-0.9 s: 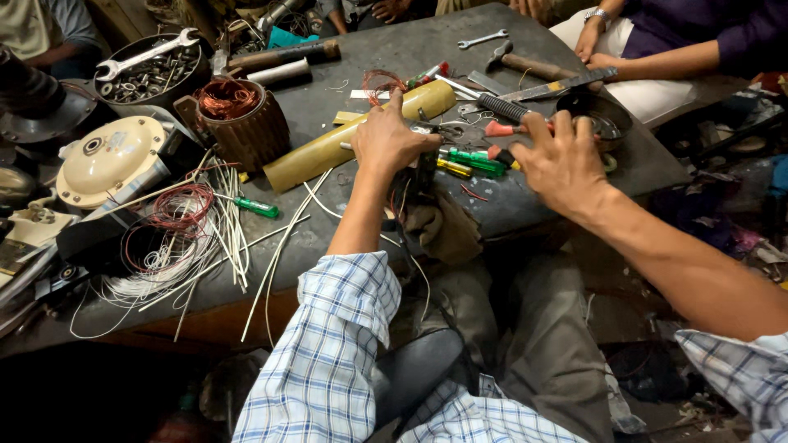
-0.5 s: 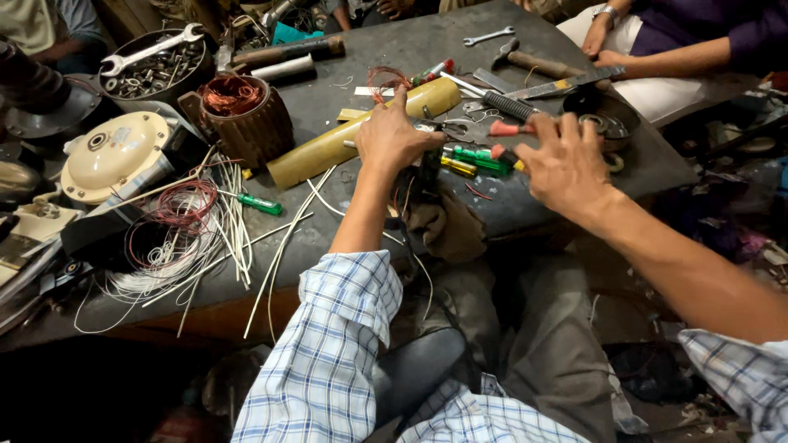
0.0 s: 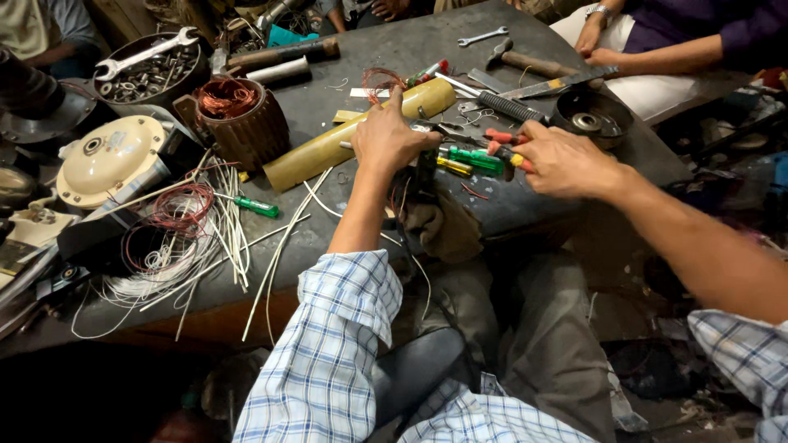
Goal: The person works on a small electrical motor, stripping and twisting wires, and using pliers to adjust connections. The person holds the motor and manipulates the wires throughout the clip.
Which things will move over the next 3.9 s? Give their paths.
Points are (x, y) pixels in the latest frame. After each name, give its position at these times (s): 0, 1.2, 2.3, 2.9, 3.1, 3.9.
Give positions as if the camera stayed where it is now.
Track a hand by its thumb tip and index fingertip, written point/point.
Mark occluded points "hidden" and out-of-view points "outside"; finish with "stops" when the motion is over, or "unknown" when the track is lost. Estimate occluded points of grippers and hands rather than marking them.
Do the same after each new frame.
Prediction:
red-handled pliers: (495, 141) (495, 140) (512, 233) (496, 190) (495, 186) (495, 182)
left hand: (438, 142)/(395, 83) (435, 142)/(393, 84) (441, 167)/(371, 112) (434, 153)/(367, 127) (433, 152)/(362, 126) (435, 151)/(366, 121)
right hand: (523, 173)/(506, 163) (523, 167)/(507, 153) (541, 264)/(519, 237) (522, 218)/(506, 189) (518, 200)/(503, 181) (521, 209)/(513, 194)

